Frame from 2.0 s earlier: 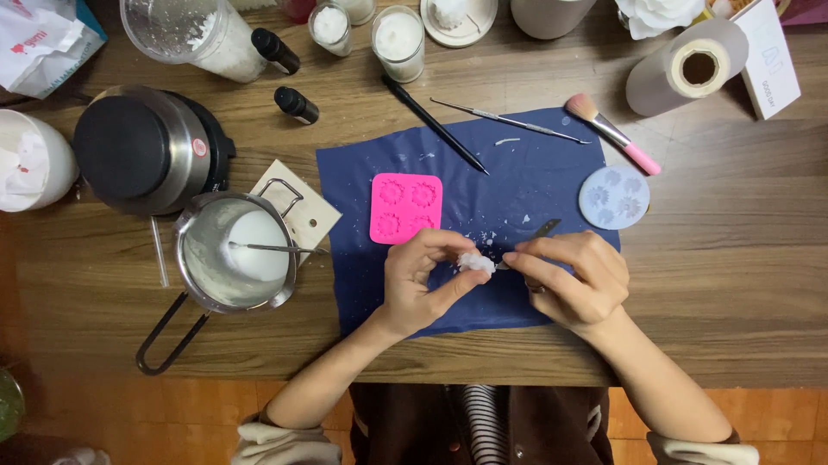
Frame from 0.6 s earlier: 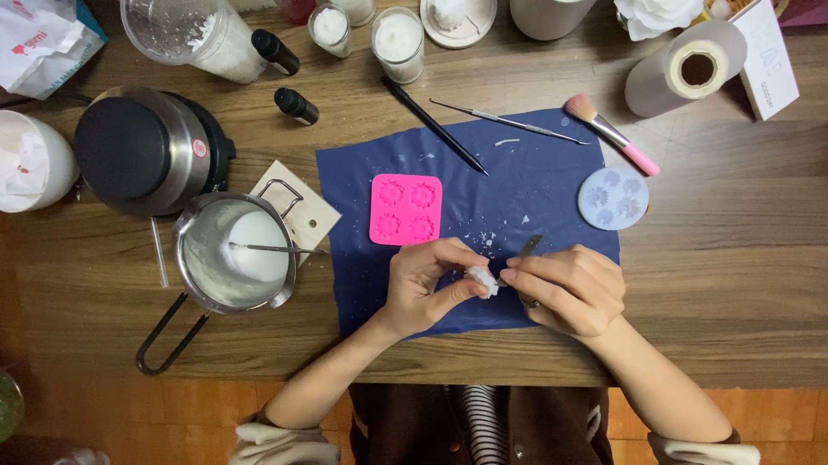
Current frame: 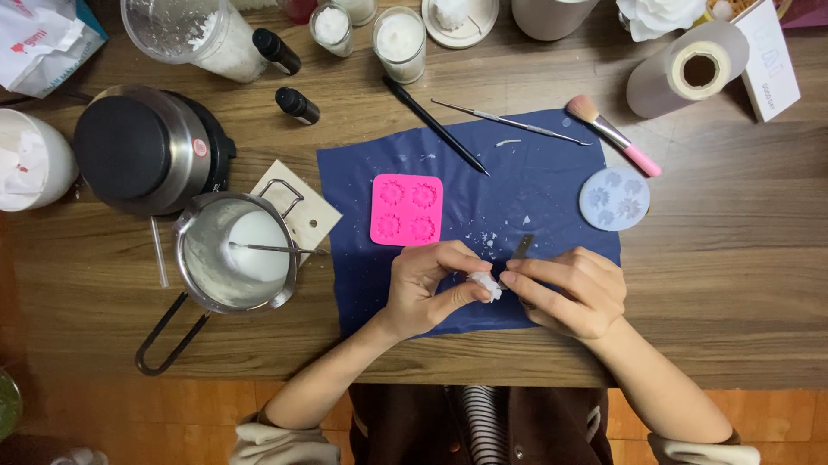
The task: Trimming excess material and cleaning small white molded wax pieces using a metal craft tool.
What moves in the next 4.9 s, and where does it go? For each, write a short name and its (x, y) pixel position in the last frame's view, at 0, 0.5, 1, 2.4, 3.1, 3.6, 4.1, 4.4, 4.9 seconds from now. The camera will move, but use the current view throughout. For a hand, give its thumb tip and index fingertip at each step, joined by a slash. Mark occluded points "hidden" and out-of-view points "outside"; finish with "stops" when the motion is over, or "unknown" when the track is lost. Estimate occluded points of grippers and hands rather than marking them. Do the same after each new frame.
flat metal craft blade: (517, 256) (532, 246) (506, 269) (506, 273) (507, 277) (505, 275) (504, 277) (504, 279) (521, 280)
left hand: (490, 290)/(491, 266) (478, 276)/(480, 251) (485, 277)/(494, 252) (486, 280)/(498, 259) (488, 281)/(500, 264) (487, 278)/(498, 259) (488, 280)/(497, 262) (488, 281)/(498, 263) (480, 271)/(490, 251)
right hand: (525, 291)/(506, 277) (532, 272)/(520, 270) (506, 264)/(503, 267) (507, 267)/(503, 272) (509, 269)/(506, 278) (506, 269)/(503, 276) (508, 268)/(502, 275) (505, 273)/(502, 278) (519, 278)/(517, 273)

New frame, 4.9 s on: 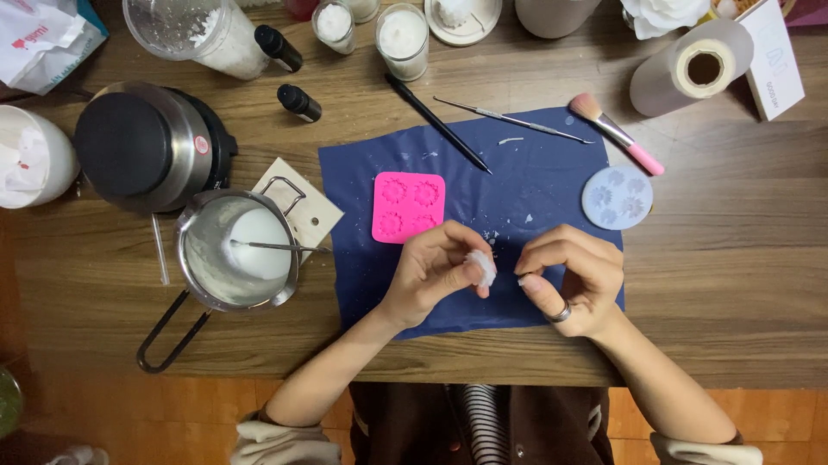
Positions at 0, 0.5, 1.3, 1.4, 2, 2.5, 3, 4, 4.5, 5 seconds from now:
flat metal craft blade: (523, 278) (511, 248) (522, 223) (522, 225) (523, 230) (514, 260) (532, 254) (525, 254) (533, 260) hidden
white wax flower: (480, 269) (467, 253) (481, 248) (482, 252) (473, 257) (469, 248) (472, 257) (478, 269) (481, 272) (452, 242)
left hand: (481, 269)/(492, 249) (471, 258)/(469, 239) (482, 270)/(470, 221) (485, 273)/(472, 228) (489, 278)/(472, 233) (488, 263)/(475, 226) (491, 270)/(480, 235) (497, 285)/(490, 249) (500, 289)/(490, 251) (434, 242)/(477, 218)
right hand: (520, 276)/(518, 271) (515, 243)/(507, 237) (520, 233)/(533, 202) (519, 235)/(534, 203) (519, 241)/(536, 209) (522, 268)/(522, 263) (532, 268)/(513, 263) (532, 287)/(514, 266) (530, 293)/(517, 274) (528, 240)/(512, 236)

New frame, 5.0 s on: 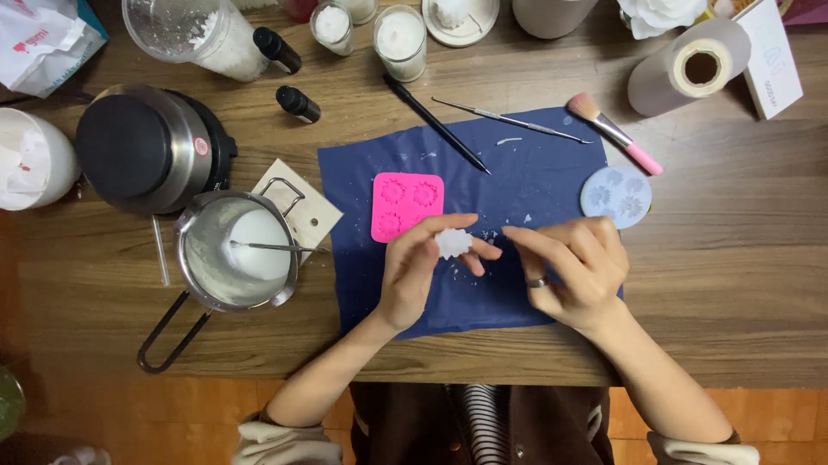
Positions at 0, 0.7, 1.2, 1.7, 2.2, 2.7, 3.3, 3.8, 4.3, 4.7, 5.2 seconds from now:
flat metal craft blade: hidden hidden hidden (503, 259) hidden hidden hidden hidden (504, 227) (511, 242) (510, 242)
white wax flower: (453, 242) (454, 226) (464, 238) (469, 249) (469, 250) (469, 247) (455, 219) (434, 208) (471, 213) (496, 238) (492, 242)
left hand: (434, 241)/(477, 217) (465, 246)/(455, 189) (478, 257)/(466, 208) (487, 268)/(464, 226) (483, 271)/(466, 226) (483, 271)/(469, 222) (463, 243)/(456, 185) (410, 216)/(431, 169) (453, 222)/(457, 184) (476, 238)/(480, 200) (465, 233)/(477, 199)
right hand: (529, 239)/(512, 235) (512, 233)/(507, 227) (526, 239)/(519, 227) (508, 263)/(511, 258) (510, 262)/(511, 255) (512, 258)/(498, 257) (519, 232)/(499, 218) (483, 244)/(488, 218) (502, 253)/(515, 240) (489, 259)/(503, 222) (485, 263)/(495, 232)

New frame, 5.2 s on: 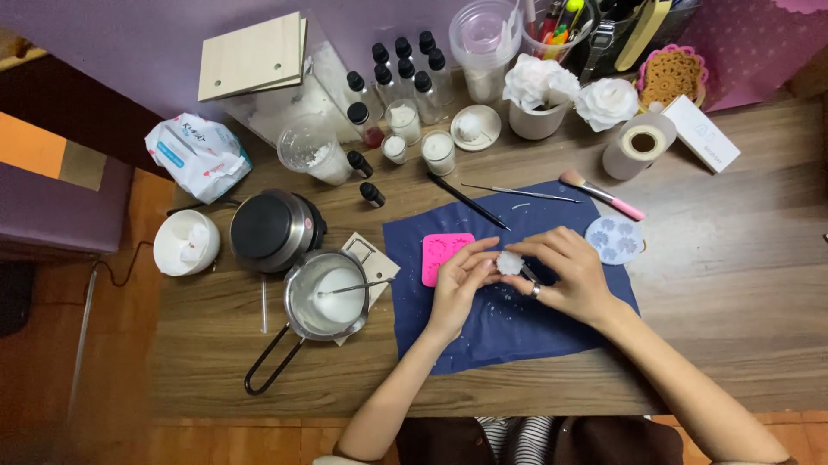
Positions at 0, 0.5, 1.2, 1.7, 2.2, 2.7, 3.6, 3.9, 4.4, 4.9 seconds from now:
white wax flower: (510, 262) (497, 184) hidden hidden hidden hidden hidden hidden hidden (485, 250)
left hand: (491, 260)/(497, 238) (475, 250)/(481, 256) (477, 254)/(477, 251) (492, 266)/(492, 247) (494, 270)/(493, 249) (500, 274)/(500, 253) (480, 276)/(468, 228) (465, 291)/(465, 235) (466, 290)/(453, 227) (453, 274)/(453, 218)
right hand: (505, 272)/(509, 249) (487, 196)/(499, 173) (461, 128)/(469, 109) (471, 141)/(461, 115) (461, 137)/(458, 120) (460, 132)/(473, 127) (509, 186)/(507, 168) (501, 286)/(496, 268) (486, 275)/(479, 254) (486, 268)/(477, 241)

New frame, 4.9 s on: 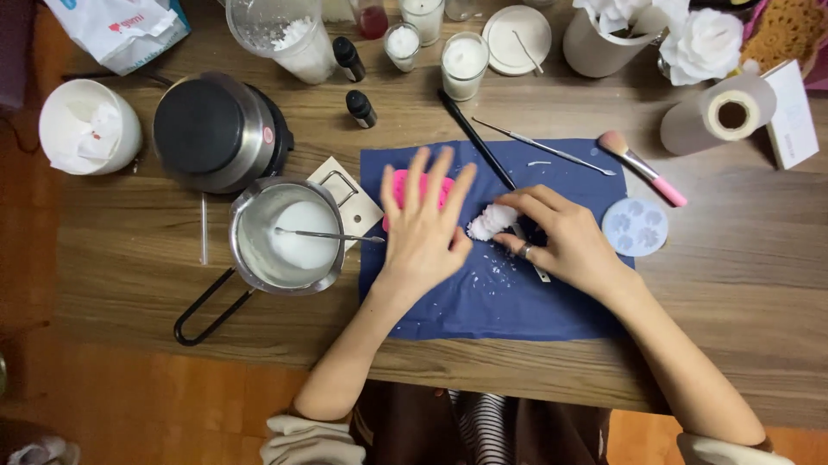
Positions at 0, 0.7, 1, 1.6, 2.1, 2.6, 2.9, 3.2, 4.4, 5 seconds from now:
white wax flower: (502, 216) (533, 214) (528, 225) (533, 209) (540, 205) (541, 205) (540, 205) (542, 209) (565, 208) (560, 208)
small white wax flower: hidden hidden hidden (482, 224) (482, 224) (487, 210) (494, 209) (501, 215) (545, 170) (529, 110)
left hand: (453, 234)/(471, 167) (490, 225)/(510, 187) (523, 243)/(527, 202) (480, 238)/(475, 219) (473, 236)/(471, 217) (478, 213)/(488, 206) (496, 224)/(501, 197) (502, 229)/(508, 204) (552, 179)/(547, 156) (520, 51)/(509, 29)
right hand: (497, 238)/(493, 202) (526, 228)/(529, 201) (534, 227)/(521, 213) (535, 217)/(538, 192) (546, 212)/(547, 190) (546, 210)/(547, 190) (544, 210)/(544, 189) (549, 210)/(540, 191) (569, 205)/(568, 178) (562, 214)/(569, 185)

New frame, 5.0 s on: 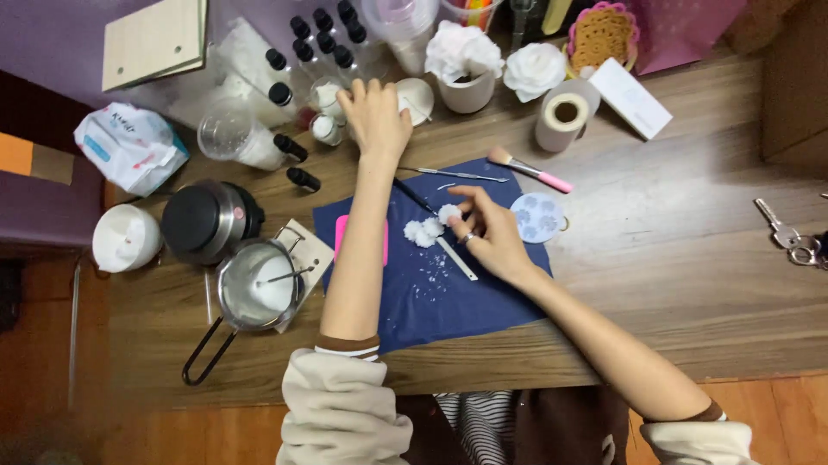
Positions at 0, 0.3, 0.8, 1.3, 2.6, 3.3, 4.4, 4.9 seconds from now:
white wax flower: (449, 214) (444, 223) (433, 233) (394, 228) stops
small white wax flower: (402, 149) (402, 134) (402, 113) stops
thin metal sculpting tool: (453, 174) (453, 174) (453, 174) (456, 175) (489, 250) stops
left hand: (406, 110)/(392, 98) (437, 112)/(414, 81) (433, 238)/(431, 229) (392, 234)/(394, 219) (397, 237)/(405, 224) (403, 245)/(401, 232) (401, 242)/(397, 228) (401, 241)/(392, 223)
right hand: (451, 219)/(450, 195) (449, 228)/(445, 204) (446, 230)/(440, 212) (438, 179)/(438, 173) (447, 230)/(444, 231) (451, 230)/(441, 232) stops

